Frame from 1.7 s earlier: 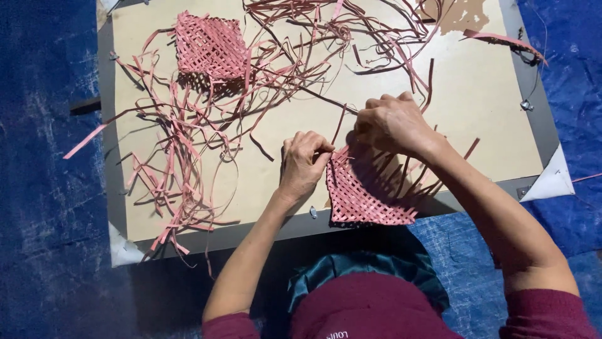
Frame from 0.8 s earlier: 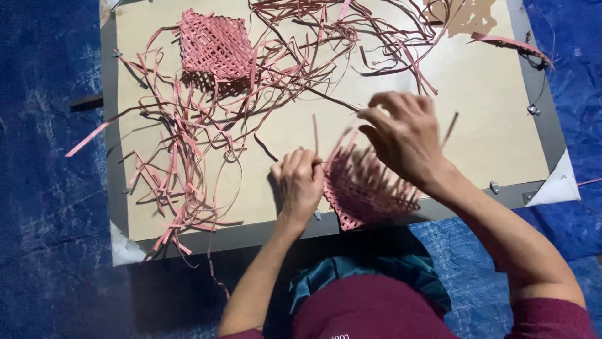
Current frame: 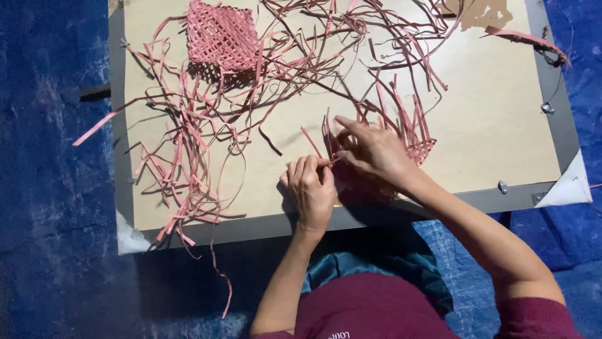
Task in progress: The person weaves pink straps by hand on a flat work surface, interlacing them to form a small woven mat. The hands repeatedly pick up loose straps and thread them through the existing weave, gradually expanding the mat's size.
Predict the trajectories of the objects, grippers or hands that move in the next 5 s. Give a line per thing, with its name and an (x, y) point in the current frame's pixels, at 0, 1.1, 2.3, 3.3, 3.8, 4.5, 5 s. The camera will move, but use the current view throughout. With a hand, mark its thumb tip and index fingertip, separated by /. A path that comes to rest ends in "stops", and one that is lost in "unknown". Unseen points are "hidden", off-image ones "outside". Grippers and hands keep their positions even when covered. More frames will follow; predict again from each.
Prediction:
left hand: (326, 170)/(325, 168) (329, 159)/(328, 159) (329, 161)/(323, 163) (327, 171)/(330, 161) (323, 159)/(326, 158) (334, 152)/(328, 156) (335, 150)/(329, 154)
right hand: (344, 155)/(335, 123) (327, 149)/(328, 137) (347, 164)/(341, 164) (345, 166)/(342, 168) (349, 160)/(348, 161) (349, 162)/(349, 165) (350, 164)/(350, 169)

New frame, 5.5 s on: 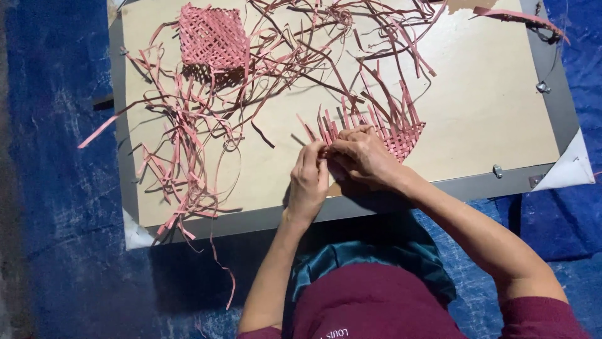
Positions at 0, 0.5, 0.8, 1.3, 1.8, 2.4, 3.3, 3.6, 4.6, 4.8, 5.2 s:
left hand: (320, 162)/(326, 142) (328, 164)/(341, 151) (325, 162)/(332, 161) (327, 163)/(331, 159) (324, 160)/(329, 155) (326, 158)/(331, 157) (328, 160)/(327, 156) (337, 170)/(329, 158) (329, 149)/(324, 154) (329, 150)/(325, 149) (335, 159)/(344, 149)
right hand: (338, 158)/(337, 158) (358, 150)/(349, 138) (367, 129)/(355, 123) (342, 146)/(330, 136) (347, 139)/(325, 132) (344, 155)/(341, 153) (343, 146)/(342, 134) (349, 164)/(344, 156) (348, 164)/(350, 163) stops

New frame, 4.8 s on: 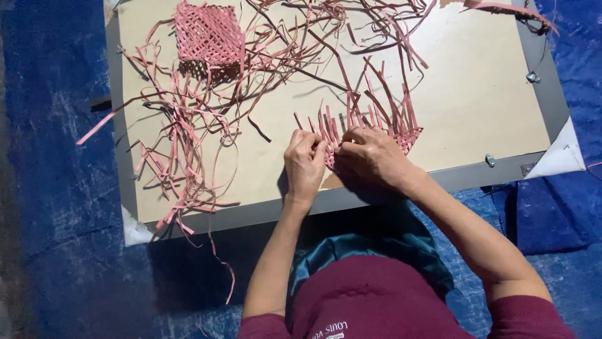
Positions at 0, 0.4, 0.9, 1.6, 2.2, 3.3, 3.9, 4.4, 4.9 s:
left hand: (324, 142)/(320, 142) (330, 151)/(338, 140) (336, 152)/(339, 143) (320, 154)/(328, 147) (336, 146)/(333, 145) (333, 145)/(331, 148) (335, 153)/(336, 152) (340, 157)/(344, 153) (341, 159)/(341, 152)
right hand: (344, 156)/(348, 155) (344, 158)/(345, 156) (340, 141)/(338, 137) (325, 129)/(319, 123) (349, 167)/(348, 174) (348, 158)/(348, 148) (364, 150)/(360, 143) (355, 153)/(355, 148) (353, 159)/(353, 143)

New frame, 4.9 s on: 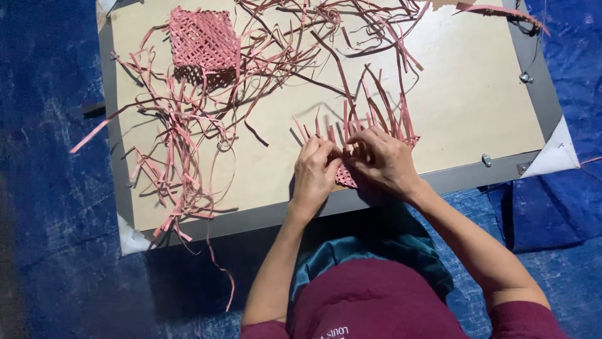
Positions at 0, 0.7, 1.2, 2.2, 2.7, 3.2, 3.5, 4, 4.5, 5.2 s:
partly woven pink mat with loose strap ends: (367, 160) (367, 162) (365, 151) (365, 136) (364, 138) (366, 141) stops
left hand: (339, 161)/(339, 154) (341, 166)/(342, 158) (313, 121)/(318, 116) (316, 122)/(317, 113) (331, 143)/(322, 133) (331, 142)/(322, 135) (330, 143)/(325, 135) (318, 128)/(328, 122) (342, 135)/(358, 130) (366, 139)/(402, 117)
right hand: (351, 161)/(351, 145) (352, 161)/(356, 163) (351, 153)/(353, 145) (354, 148)/(351, 133) (352, 147)/(351, 132) (351, 144)/(339, 128) (360, 156)/(347, 134) (356, 148)/(337, 132) (377, 150)/(364, 142) (411, 120)/(410, 105)

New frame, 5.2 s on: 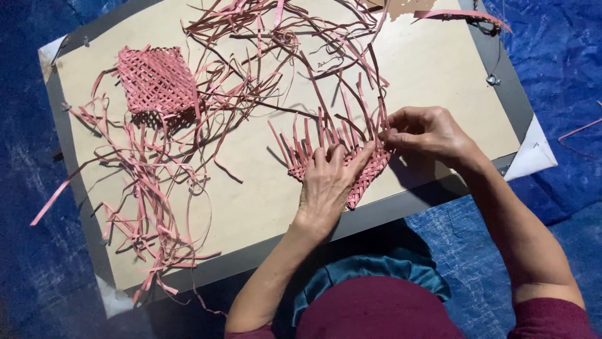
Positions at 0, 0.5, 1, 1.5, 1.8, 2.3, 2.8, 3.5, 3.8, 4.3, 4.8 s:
left hand: (339, 166)/(372, 142) (348, 165)/(375, 139) (364, 174)/(365, 140) (377, 151)/(350, 135) (380, 150)/(356, 167) (368, 151)/(357, 161) (368, 152)/(357, 162) (352, 155)/(351, 150) (369, 148)/(369, 140) (373, 143)/(367, 143) (372, 143)/(370, 146)
right hand: (381, 144)/(379, 128) (386, 138)/(386, 130) (388, 135)/(392, 144) (388, 134)/(394, 146) (387, 134)/(395, 151) (396, 145)/(390, 140) (400, 149)/(388, 152) (391, 153)/(388, 141) (392, 153)/(387, 145) (392, 154)/(390, 149) (387, 147)/(387, 142)

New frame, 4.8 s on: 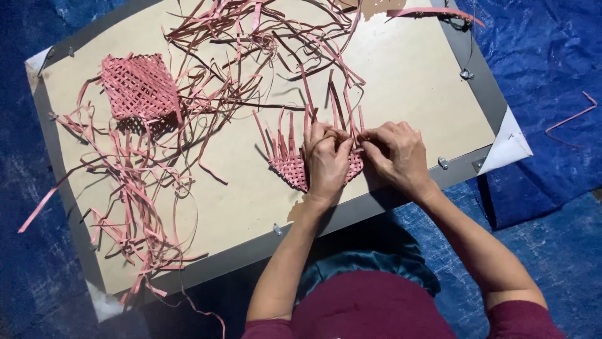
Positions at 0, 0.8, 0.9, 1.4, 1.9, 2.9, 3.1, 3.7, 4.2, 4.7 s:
left hand: (350, 140)/(348, 143) (348, 134)/(344, 130) (351, 138)/(339, 125) (352, 143)/(352, 141) (356, 152)/(355, 136) (353, 157)/(357, 155) (355, 147)/(348, 138) (344, 142)/(345, 140) (352, 147)/(345, 148) (354, 150)/(344, 153)
right hand: (364, 143)/(364, 138) (354, 136)/(360, 138) (353, 137)/(356, 138) (360, 138)/(360, 137) (367, 151)/(368, 144) (368, 148)/(375, 151) (369, 153)/(365, 155) (367, 151)/(366, 155) (363, 160)/(365, 154) (369, 154)/(375, 165)

